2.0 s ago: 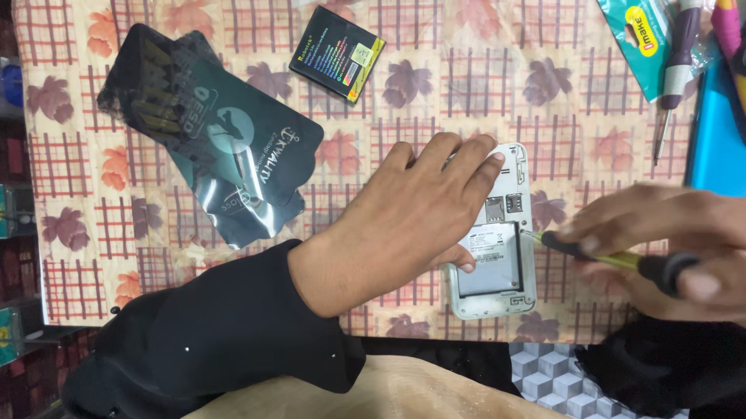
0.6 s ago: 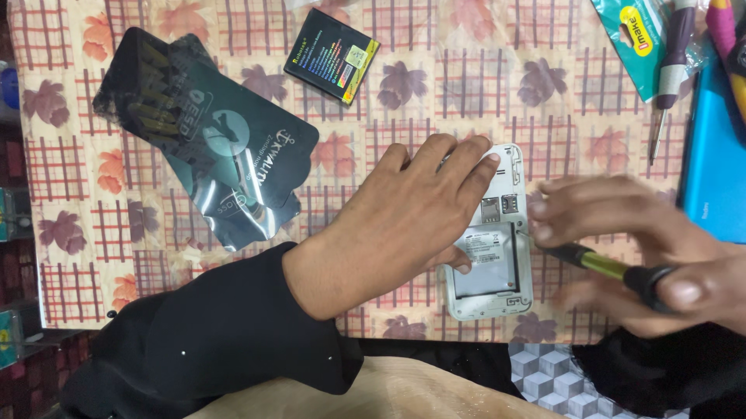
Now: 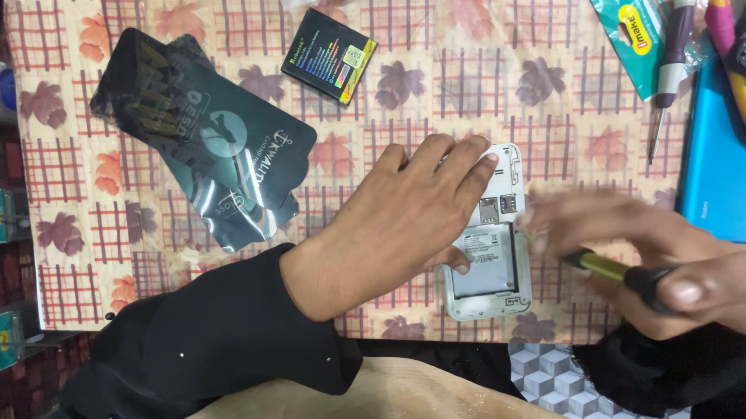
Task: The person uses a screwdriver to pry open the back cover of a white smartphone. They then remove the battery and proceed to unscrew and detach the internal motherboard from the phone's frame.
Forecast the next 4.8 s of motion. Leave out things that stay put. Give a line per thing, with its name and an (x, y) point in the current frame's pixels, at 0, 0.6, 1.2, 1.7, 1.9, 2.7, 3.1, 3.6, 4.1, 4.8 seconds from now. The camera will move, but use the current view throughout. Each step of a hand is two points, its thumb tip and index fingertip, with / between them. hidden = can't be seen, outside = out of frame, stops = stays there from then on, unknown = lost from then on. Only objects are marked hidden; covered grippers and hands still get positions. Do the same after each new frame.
green and black screwdriver: (597, 264) (583, 278) (616, 271) (608, 272) (608, 270) (634, 297) (656, 285) (647, 284) (637, 271) (619, 273)
right hand: (644, 294)/(571, 265) (618, 298)/(549, 270) (665, 282)/(562, 271) (660, 288)/(565, 269) (669, 277)/(575, 268) (611, 312)/(601, 300) (586, 280)/(584, 282) (645, 278)/(605, 263) (678, 247)/(587, 258) (629, 299)/(593, 247)

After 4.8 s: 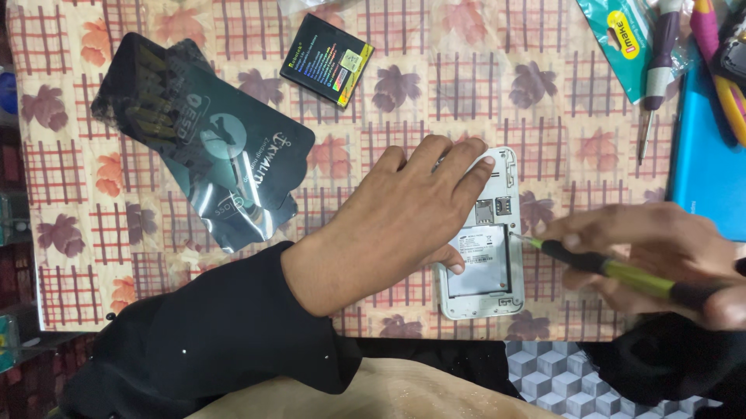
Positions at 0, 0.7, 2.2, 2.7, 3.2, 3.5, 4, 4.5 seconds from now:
green and black screwdriver: (614, 269) (578, 259) (584, 266) (586, 269) (584, 282) (584, 296) (523, 335) (649, 324)
right hand: (624, 295)/(588, 243) (560, 296)/(624, 271) (540, 279)/(613, 267) (617, 283)/(553, 258) (639, 301)/(551, 264) (636, 324)/(546, 272) (542, 329)/(526, 309) (610, 316)/(597, 288)

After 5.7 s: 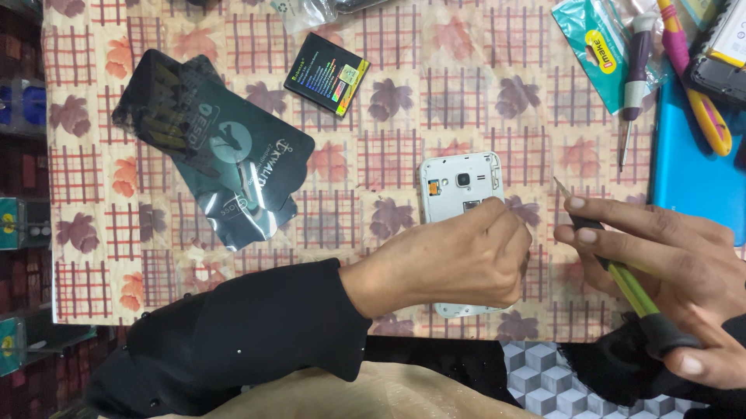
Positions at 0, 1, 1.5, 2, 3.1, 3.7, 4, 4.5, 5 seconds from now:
green and black screwdriver: (620, 274) (615, 275) (614, 280) (634, 275) (596, 333) (599, 348) (570, 352) (570, 360) (560, 354)
white smartphone: (469, 234) (465, 234) (467, 235) (470, 239) (471, 218) stops
left hand: (481, 248)/(463, 249) (496, 225)/(484, 221) (498, 226)/(485, 220) (490, 227)/(474, 231) (438, 302)/(517, 214) (439, 315)/(517, 217) (438, 309)/(518, 217) stops
right hand: (659, 340)/(590, 236) (643, 348)/(580, 226) (651, 358)/(583, 235) (597, 303)/(579, 243) (630, 348)/(550, 323) (554, 356)/(543, 334) (597, 363)/(554, 330) (591, 395)/(561, 350) (545, 395)/(520, 348)

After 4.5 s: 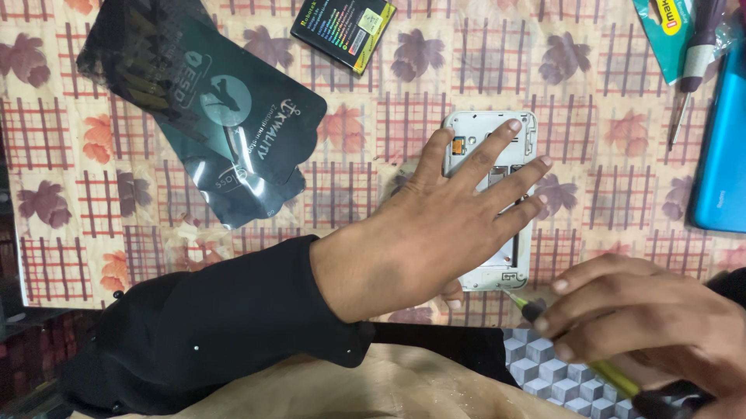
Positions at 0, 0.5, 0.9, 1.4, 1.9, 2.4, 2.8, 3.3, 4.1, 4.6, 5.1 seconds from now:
green and black screwdriver: (594, 362) (588, 359) (602, 357) (616, 351) (662, 327) (690, 293) (665, 164) (660, 176) (651, 223) (640, 231) (649, 242)
left hand: (446, 290)/(543, 201) (451, 291)/(544, 201) (456, 290)/(545, 196) (469, 276)/(541, 201) (501, 276)/(479, 292) (502, 284)/(491, 268) (512, 292)/(523, 252) (504, 291)/(490, 271) (525, 301)/(496, 284) (502, 297)/(508, 253) (376, 159)/(375, 141)
right hand: (613, 399)/(587, 353) (569, 402)/(543, 349) (620, 401)/(579, 345) (687, 392)/(583, 349) (668, 354)/(710, 363) (713, 312)/outside (624, 179)/(739, 132) (613, 187)/outside (596, 224)/(625, 212) (590, 240)/(625, 209) (606, 268)/(634, 227)

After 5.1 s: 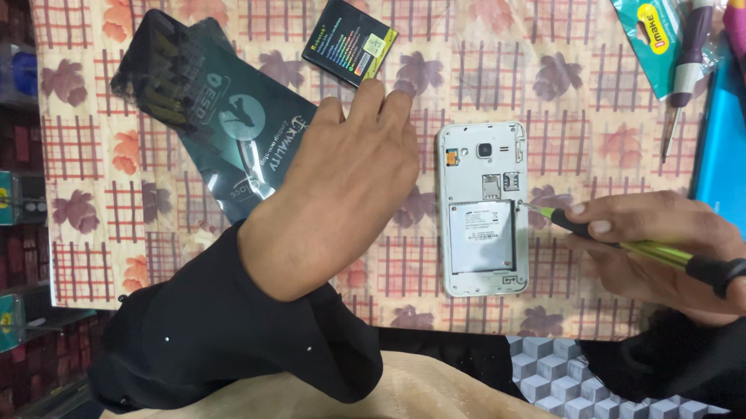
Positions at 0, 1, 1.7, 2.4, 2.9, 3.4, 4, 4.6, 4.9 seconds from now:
green and black screwdriver: (632, 243) (594, 338) (549, 362) (549, 348) (580, 348) (575, 345) (614, 318) (652, 172) (645, 186)
left hand: (373, 169)/(372, 153) (471, 265)/(493, 140) (473, 261)/(494, 137) (475, 258)/(502, 135) (473, 258)/(498, 137) (474, 255)/(500, 134) (476, 247)/(503, 133) (507, 296)/(501, 286) (507, 304)/(500, 297)
right hand: (594, 270)/(616, 229) (607, 348)/(573, 316) (613, 396)/(544, 346) (569, 394)/(526, 326) (625, 372)/(557, 323) (634, 373)/(542, 334) (653, 368)/(654, 357) (685, 182)/(699, 161) (655, 192)/(682, 182)

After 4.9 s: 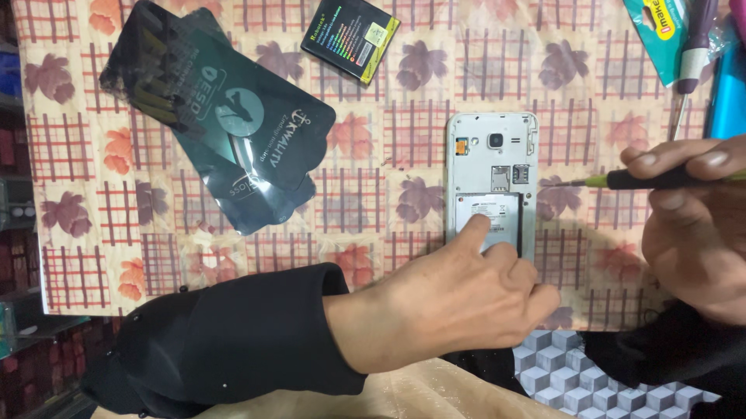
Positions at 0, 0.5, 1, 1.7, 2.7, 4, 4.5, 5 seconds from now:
green and black screwdriver: (653, 179) (647, 223) (645, 237) (650, 236) (647, 250) (662, 164) (590, 179) (599, 166)
white smartphone: (492, 203) (496, 202) (496, 204) (496, 204) (494, 204) (514, 216) (508, 222) (514, 220)
left hand: (514, 299)/(507, 292) (538, 315)/(504, 293) (525, 306)/(516, 294) (406, 172)/(410, 155) (500, 232)/(513, 146) (518, 250)/(546, 148) (501, 229)/(511, 110) (506, 231)/(510, 128)
right hand: (662, 185)/(691, 175) (603, 226)/(635, 217) (612, 258)/(628, 243) (619, 244)/(659, 229) (602, 242)/(623, 251) (581, 219)/(647, 125) (529, 235)/(561, 133) (532, 232)/(567, 136)

